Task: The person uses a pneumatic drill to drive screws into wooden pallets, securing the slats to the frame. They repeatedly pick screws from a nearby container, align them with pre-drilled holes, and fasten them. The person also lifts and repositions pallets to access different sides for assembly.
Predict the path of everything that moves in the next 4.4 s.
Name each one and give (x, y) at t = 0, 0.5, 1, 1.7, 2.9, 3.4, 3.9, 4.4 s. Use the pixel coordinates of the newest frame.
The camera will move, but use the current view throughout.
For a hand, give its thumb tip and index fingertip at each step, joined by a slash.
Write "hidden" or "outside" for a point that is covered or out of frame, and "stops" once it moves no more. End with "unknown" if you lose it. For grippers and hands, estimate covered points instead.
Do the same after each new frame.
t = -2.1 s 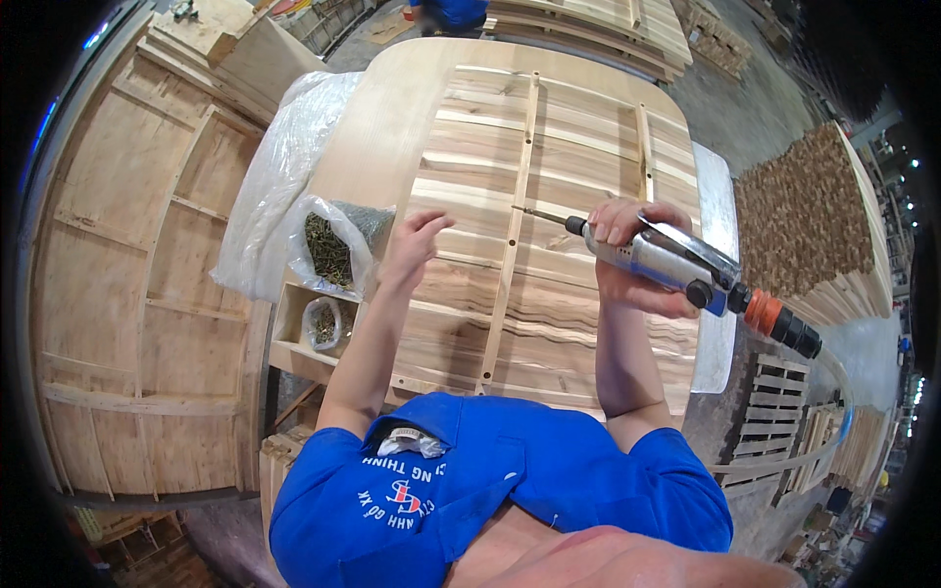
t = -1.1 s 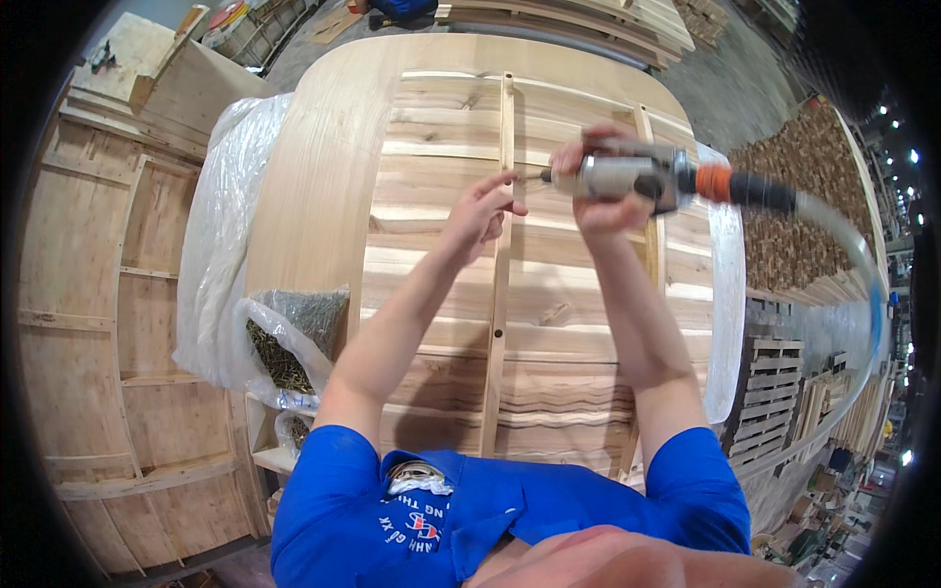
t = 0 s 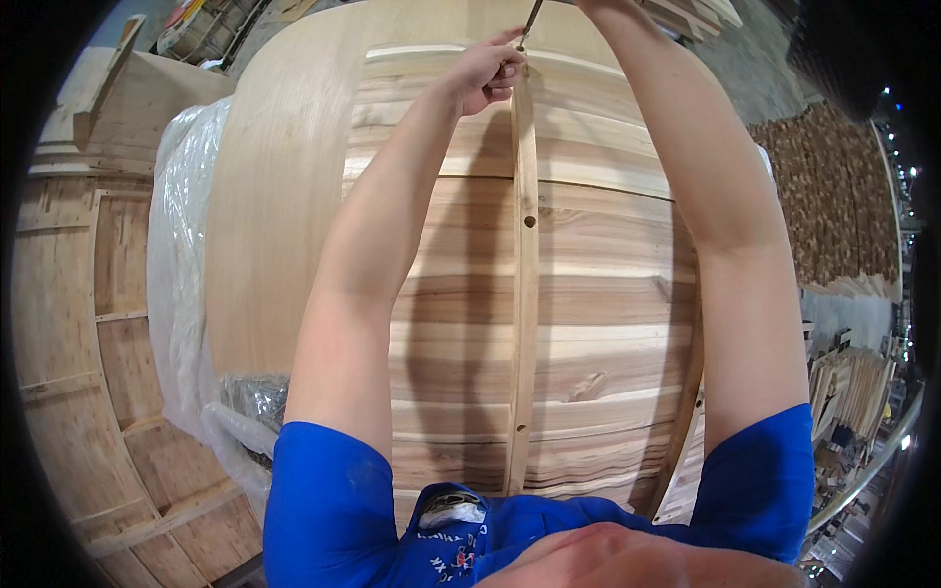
left hand: (523, 63)/(524, 36) (493, 56)/(493, 45) (474, 101)/(479, 101) (457, 575)/(475, 570) outside outside outside outside

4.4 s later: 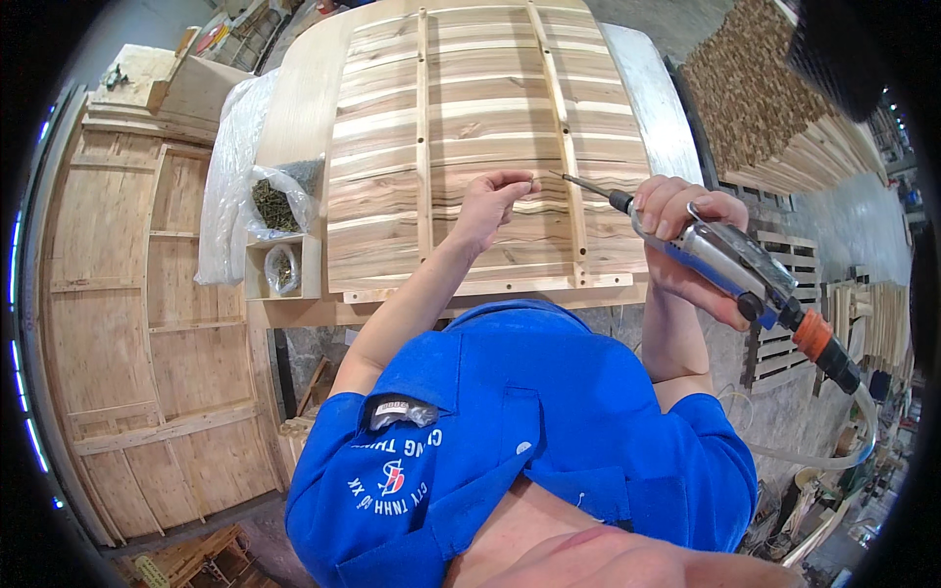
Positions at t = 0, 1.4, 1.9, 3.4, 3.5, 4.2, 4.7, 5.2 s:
silver pneumatic drill: (720, 262) (627, 49) (599, 50) (602, 190) (595, 188) (591, 198) (681, 180) (726, 161)
small brass-colored screw: (556, 173) (590, 94) hidden hidden hidden hidden hidden hidden
small brass-colored screw: hidden hidden hidden (448, 204) (440, 200) (383, 186) (493, 154) (591, 125)
left hand: (524, 185)/(528, 179) (585, 123)/(582, 109) (533, 135)/(539, 134) (448, 198)/(458, 205) (444, 202)/(455, 210) (275, 288)/(273, 287) (279, 271)/(281, 274) (278, 263)/(280, 270)
right hand: (734, 355)/(707, 204) (628, 53)/(605, 44) (593, 54)/(577, 56) (640, 245)/(546, 151) (635, 244)/(539, 150) (637, 285)/(534, 146) (719, 262)/(638, 131) (755, 224)/(685, 119)

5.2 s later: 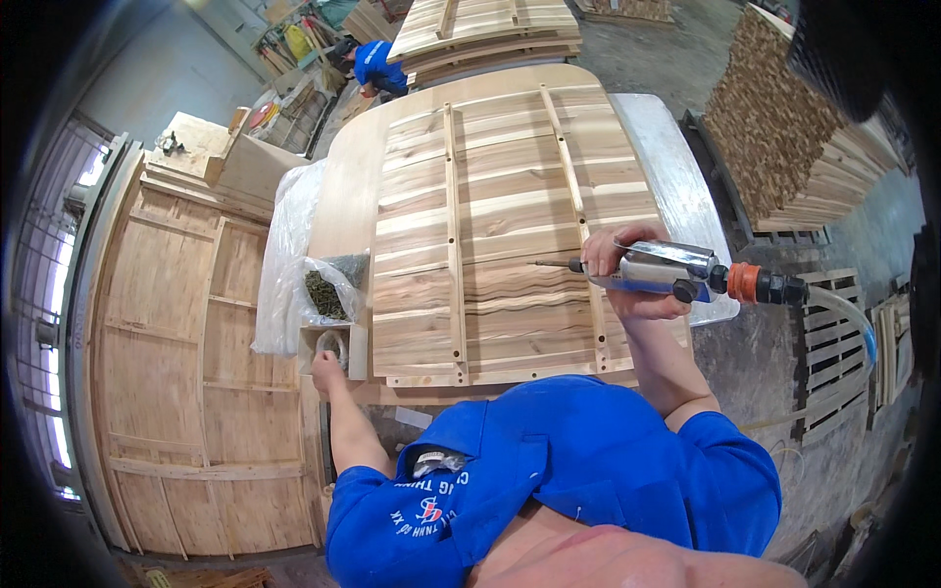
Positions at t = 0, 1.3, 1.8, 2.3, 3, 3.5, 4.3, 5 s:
silver pneumatic drill: (662, 269) (654, 173) (604, 101) (568, 60) (563, 68) (591, 163) (680, 281) (686, 246)
small brass-colored screw: (531, 263) (566, 178) (567, 123) (557, 109) hidden hidden hidden hidden
small brass-colored screw: hidden hidden hidden hidden hidden (513, 199) (513, 235) (544, 210)
left hand: (325, 348)/(326, 353) (557, 195)/(561, 190) (569, 151)/(568, 135) (563, 129)/(562, 118) (547, 191)/(554, 194) (509, 214)/(515, 218) (334, 334)/(334, 332) (332, 344)/(332, 346)
right hand: (692, 325)/(623, 235) (667, 208)/(626, 150) (601, 102)/(586, 89) (559, 63)/(554, 65) (554, 68)/(551, 72) (605, 173)/(563, 150) (708, 350)/(649, 236) (706, 312)/(649, 209)

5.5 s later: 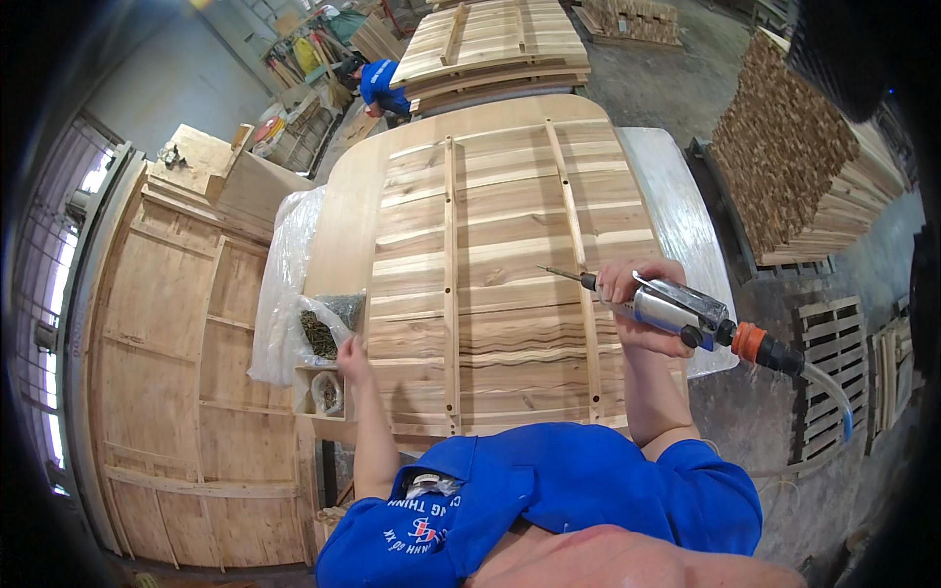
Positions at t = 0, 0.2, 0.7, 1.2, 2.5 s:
silver pneumatic drill: (673, 309) (649, 254) (621, 161) (612, 151) (613, 149)
small brass-colored screw: (543, 268) (536, 223) (549, 161) (555, 156) (558, 157)
left hand: (357, 335)/(354, 331) (470, 258)/(468, 253) (545, 177)/(546, 175) (553, 172)/(554, 171) (556, 175)/(558, 173)
right hand: (687, 371)/(643, 270) (660, 309)/(619, 217) (633, 198)/(601, 138) (621, 179)/(595, 134) (620, 172)/(597, 133)

